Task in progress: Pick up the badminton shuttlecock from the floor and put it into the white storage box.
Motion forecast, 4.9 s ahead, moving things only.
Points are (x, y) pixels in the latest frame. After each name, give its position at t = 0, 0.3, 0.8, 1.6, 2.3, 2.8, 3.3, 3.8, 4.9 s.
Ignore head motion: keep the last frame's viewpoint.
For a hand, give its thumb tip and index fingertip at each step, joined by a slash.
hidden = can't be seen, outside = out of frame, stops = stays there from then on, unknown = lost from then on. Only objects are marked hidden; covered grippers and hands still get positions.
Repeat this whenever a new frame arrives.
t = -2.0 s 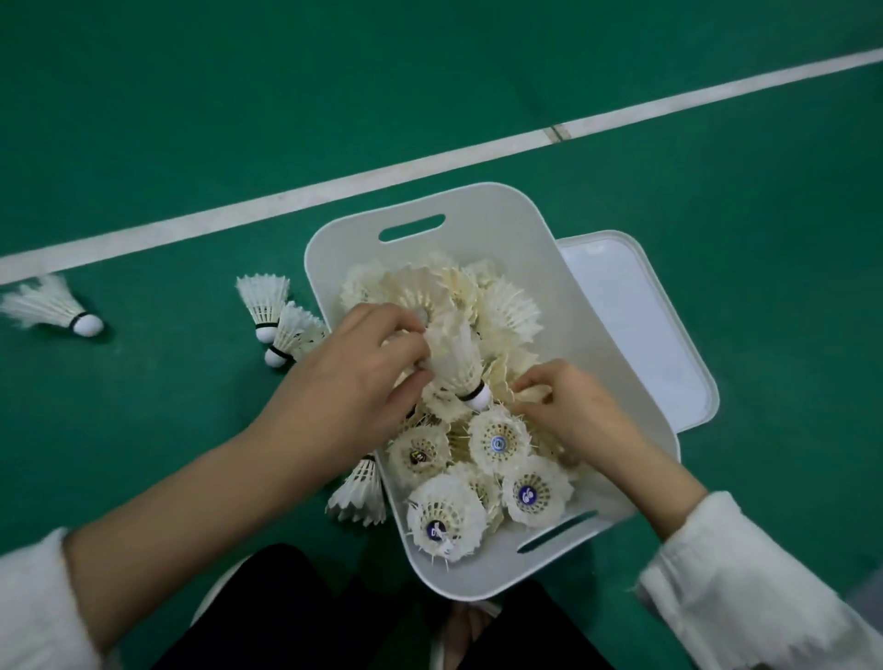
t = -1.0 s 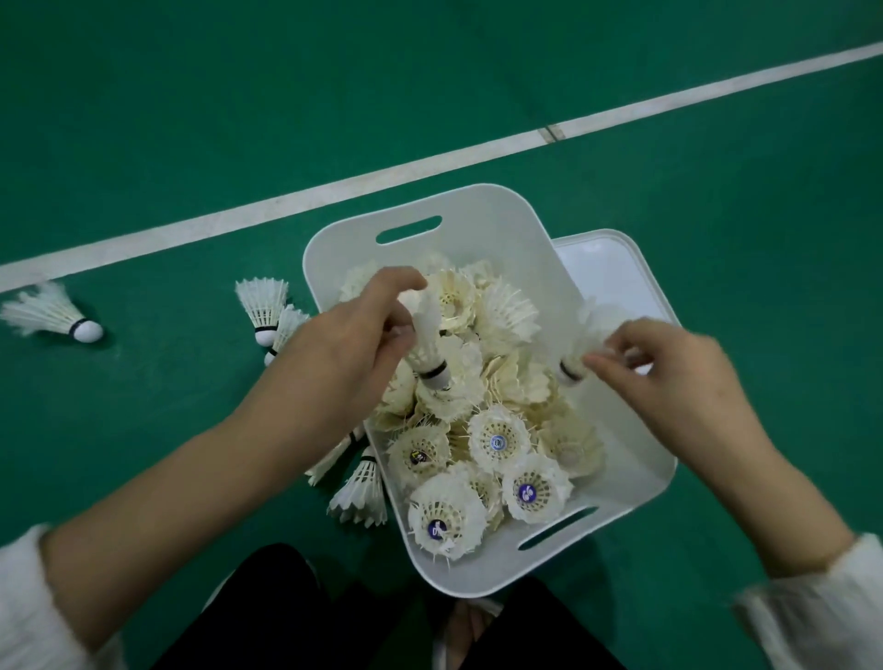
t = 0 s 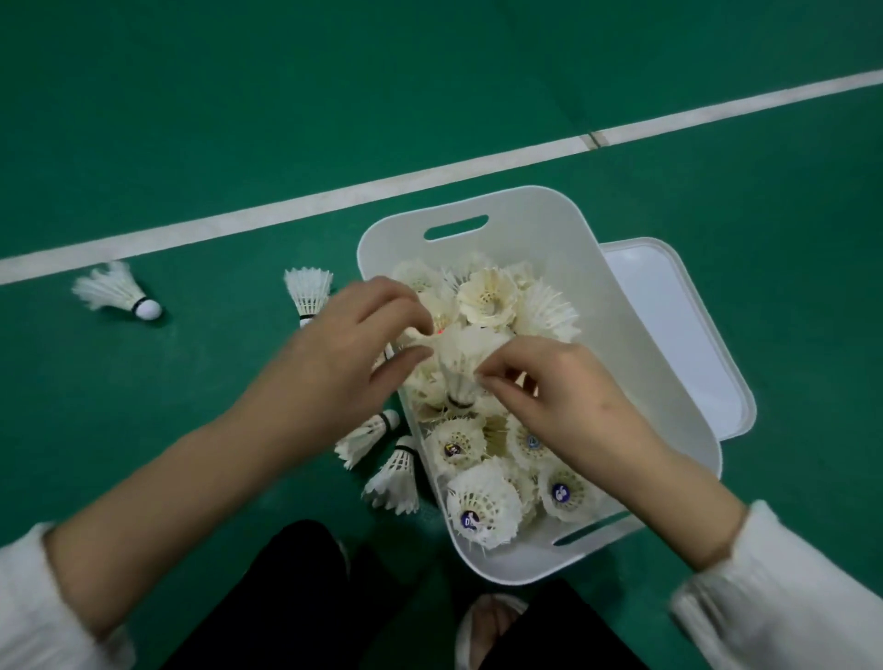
cream feather shuttlecock: (360, 350) (360, 350) (360, 350) (360, 350) (295, 344) (479, 281) (515, 324) (508, 342) (491, 316)
white feather shuttlecock: (366, 437) (366, 437) (343, 407) (278, 457) (243, 441) (372, 387) (431, 424) (447, 414) (490, 328)
white feather shuttlecock: (395, 478) (395, 478) (395, 478) (349, 480) (349, 301) (580, 308) (574, 388) hidden hidden
white feather shuttlecock: (466, 363) (450, 412) (461, 431) (481, 432) stops
left hand: (426, 346)/(424, 335) (329, 412)/(307, 426) (334, 413)/(338, 414) (304, 378)/(304, 339) (290, 363)/(287, 358) (450, 284)/(446, 287) (494, 331)/(490, 331) (506, 331)/(500, 333) (468, 340)/(469, 328)
right hand: (478, 373)/(471, 373) (460, 414)/(458, 424) (437, 444)/(435, 427) (351, 442)/(353, 431) (374, 280)/(368, 288) (593, 297)/(601, 319) (557, 398)/(573, 417) (515, 367)/(513, 340) (496, 343)/(498, 340)

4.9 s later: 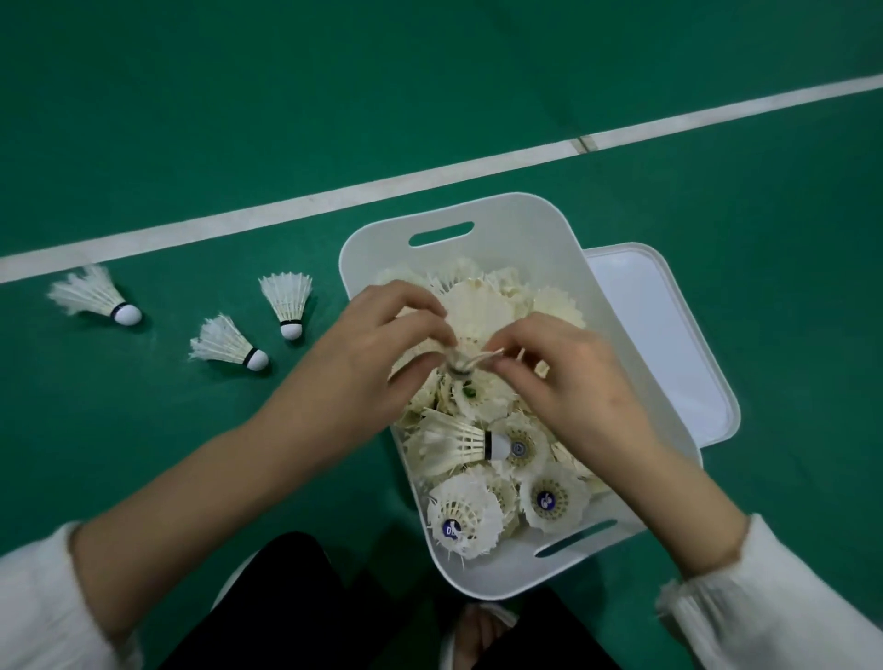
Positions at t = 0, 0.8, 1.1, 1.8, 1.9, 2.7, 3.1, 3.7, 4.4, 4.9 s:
white feather shuttlecock: (97, 297) (97, 297) (97, 297) (97, 297) (97, 297) (101, 296) (113, 249) (470, 247) (515, 207) (510, 256)
white feather shuttlecock: (287, 303) (287, 303) (287, 303) hidden hidden (165, 275) (203, 235) (520, 230) (513, 228) (514, 267)
white feather shuttlecock: (229, 345) (229, 345) (229, 345) (229, 345) (139, 327) (32, 325) outside (387, 331) (460, 285) (411, 234)
cream feather shuttlecock: (473, 326) (490, 355) (483, 363) hidden hidden hidden hidden hidden hidden hidden
white feather shuttlecock: (470, 340) (498, 340) (492, 350) hidden hidden hidden hidden hidden hidden hidden
left hand: (449, 351)/(451, 339) (294, 370)/(302, 367) (295, 373)/(303, 370) (201, 331)/(173, 318) (209, 342)/(194, 328) (73, 295)/(43, 286) (87, 239)/(81, 247) (466, 220)/(452, 226) (498, 209)/(469, 198) (417, 266)/(413, 265)
right hand: (478, 353)/(480, 350) (490, 372)/(501, 372) (486, 375)/(486, 364) (232, 297)/(244, 273) (244, 293)/(248, 255) (160, 273)/(175, 280) (201, 225)/(208, 231) (547, 249)/(532, 242) (530, 229)/(522, 234) (520, 259)/(515, 218)

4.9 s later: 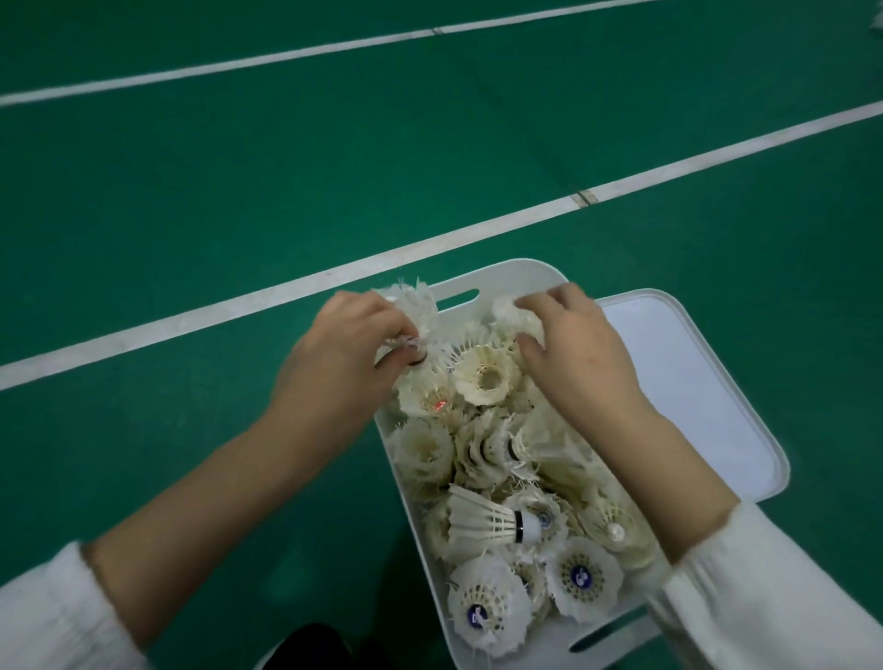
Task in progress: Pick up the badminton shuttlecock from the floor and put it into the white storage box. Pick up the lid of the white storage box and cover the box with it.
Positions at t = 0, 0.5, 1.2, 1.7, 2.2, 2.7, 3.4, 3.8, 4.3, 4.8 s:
white storage box: (531, 463) (531, 463) (540, 466) (516, 449) (553, 470) outside outside outside hidden hidden
white box lid: (693, 394) (693, 394) (693, 394) (674, 401) (743, 219) (319, 167) (532, 433) (536, 448) (525, 443) (521, 446)
white feather shuttlecock: (410, 318) (431, 378) (431, 354) (431, 354) (431, 354) hidden hidden hidden hidden hidden
left hand: (420, 344)/(416, 343) (379, 370)/(341, 372) (610, 361)/(606, 338) (657, 391)/(633, 373) (660, 320)/(628, 282) (315, 297)/(262, 244) (388, 476)/(400, 466) (412, 496)/(421, 479) (403, 451)/(408, 439) (376, 279)/(384, 286)
right hand: (523, 326)/(514, 287) (450, 397)/(446, 390) (689, 363)/(666, 340) (601, 463)/(624, 420) (798, 288)/(761, 252) (455, 238)/(470, 266) (673, 445)/(655, 433) (659, 443)/(646, 457) (630, 399)/(606, 411) (577, 273)/(554, 282)

